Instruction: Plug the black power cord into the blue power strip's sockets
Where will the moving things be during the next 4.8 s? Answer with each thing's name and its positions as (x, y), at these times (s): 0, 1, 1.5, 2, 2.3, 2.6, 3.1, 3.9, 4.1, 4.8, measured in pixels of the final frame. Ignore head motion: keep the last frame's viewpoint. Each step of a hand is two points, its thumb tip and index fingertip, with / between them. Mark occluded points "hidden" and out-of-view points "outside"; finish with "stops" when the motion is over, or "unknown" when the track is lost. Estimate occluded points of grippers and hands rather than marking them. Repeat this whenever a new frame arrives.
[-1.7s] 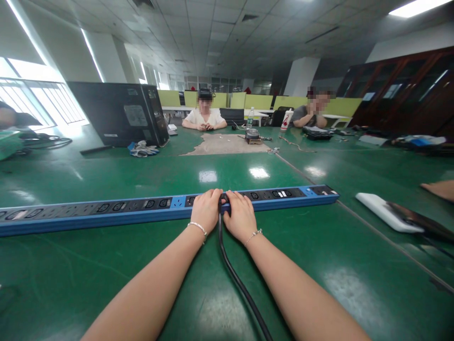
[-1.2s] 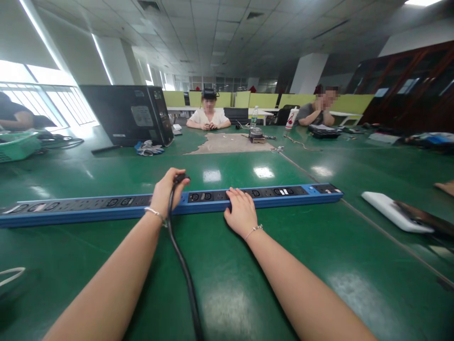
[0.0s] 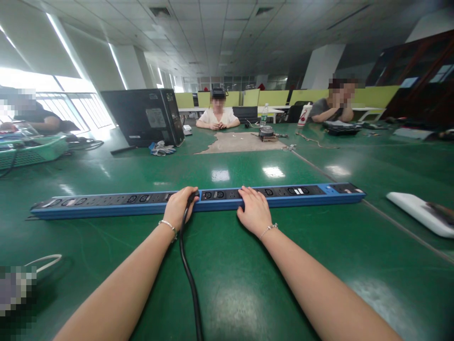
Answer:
black power cord: (184, 260) (140, 269) (143, 262) (162, 256) (180, 256) (179, 257) (181, 252) (184, 251) (185, 250) (239, 250)
left hand: (199, 198)/(199, 191) (158, 199)/(157, 191) (157, 200)/(158, 192) (182, 192)/(180, 183) (196, 193)/(195, 185) (195, 195)/(194, 188) (197, 199)/(198, 191) (189, 198)/(192, 191) (189, 198)/(193, 192) (203, 207)/(194, 190)
right hand: (242, 206)/(238, 191) (242, 206)/(239, 191) (240, 207)/(238, 191) (239, 207)/(239, 191) (239, 206)/(239, 190) (239, 207)/(239, 191) (233, 206)/(234, 189) (189, 196)/(187, 191) (190, 198)/(187, 192) (232, 188)/(230, 182)

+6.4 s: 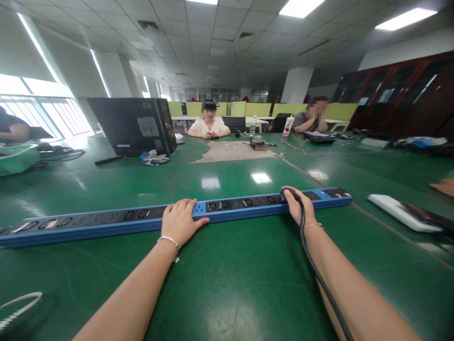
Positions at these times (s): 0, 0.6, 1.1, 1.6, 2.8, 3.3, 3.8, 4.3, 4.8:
black power cord: (309, 258) (306, 259) (333, 254) hidden (364, 258) (361, 261) (358, 264) (354, 264) (354, 267)
right hand: (284, 190)/(282, 188) (281, 196)/(280, 190) (318, 188)/(313, 183) unknown

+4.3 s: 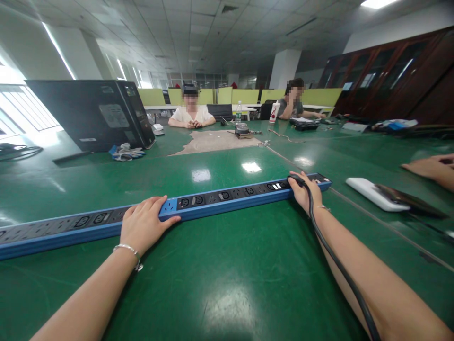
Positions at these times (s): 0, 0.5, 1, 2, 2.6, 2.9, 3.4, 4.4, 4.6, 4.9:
black power cord: (328, 248) (328, 252) (312, 249) (290, 259) (256, 258) (245, 259) (226, 261) (220, 260) (223, 261) (214, 258)
left hand: (177, 215)/(166, 197) (177, 215)/(166, 197) (178, 215)/(166, 197) (178, 215)/(166, 198) (179, 215)/(167, 197) (179, 215)/(168, 197) (178, 215)/(167, 197) (212, 201)/(219, 191) (215, 199)/(220, 192) (206, 184)/(205, 171)
right hand: (291, 179)/(289, 174) (293, 181)/(292, 176) (279, 176)/(277, 170) (262, 187)/(260, 181) (217, 188)/(214, 185) (210, 188)/(207, 186) (210, 197)/(207, 189) (222, 211)/(216, 195) (224, 207)/(217, 194) (226, 208)/(216, 195)

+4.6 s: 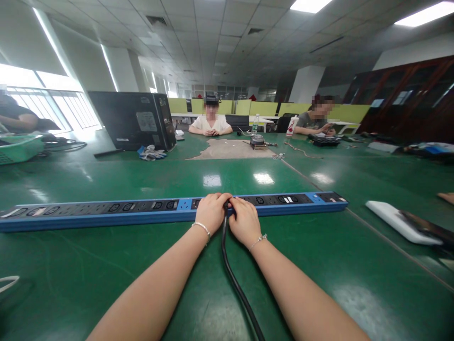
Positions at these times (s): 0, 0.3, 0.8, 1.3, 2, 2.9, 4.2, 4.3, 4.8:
black power cord: (228, 265) (221, 259) (170, 271) (170, 273) (171, 274) (116, 285) (122, 281) (119, 273) (162, 274)
left hand: (226, 205)/(231, 199) (220, 189)/(221, 178) (184, 201)/(188, 191) (187, 205)/(191, 195) (182, 202)/(185, 193) (141, 206)/(145, 197) (136, 203)/(137, 194) (136, 197)/(135, 186) (183, 204)/(189, 195)

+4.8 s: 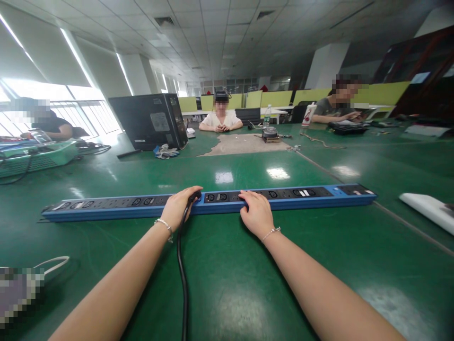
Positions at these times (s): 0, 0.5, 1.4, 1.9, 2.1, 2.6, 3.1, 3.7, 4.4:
black power cord: (180, 260) (181, 261) (187, 258) (196, 253) (228, 256) (243, 260) (243, 261) (239, 264) (260, 256)
left hand: (196, 197)/(202, 188) (196, 201)/(203, 192) (193, 207)/(196, 192) (200, 206)/(196, 192) (203, 210)/(197, 193) stops
right hand: (246, 207)/(237, 197) (246, 207)/(238, 197) (194, 203)/(191, 192) (203, 190)/(202, 181) (231, 191)/(229, 182) (235, 193)/(231, 184) (234, 193)/(230, 186) (233, 197)/(227, 190) (256, 183)/(255, 173)

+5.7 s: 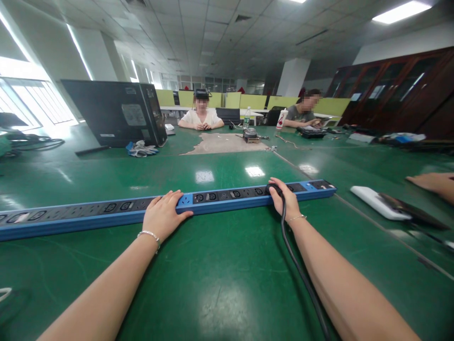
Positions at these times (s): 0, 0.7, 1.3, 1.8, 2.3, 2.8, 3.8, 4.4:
black power cord: (294, 259) (330, 248) (329, 249) (329, 252) (344, 247) (340, 250) (335, 247) (335, 248)
right hand: (272, 187)/(272, 179) (303, 181)/(301, 177) (301, 183)/(298, 180) (301, 184)/(298, 180) (315, 181)/(313, 177) (309, 185)/(306, 180) (304, 182)/(301, 178) (304, 183)/(301, 180)

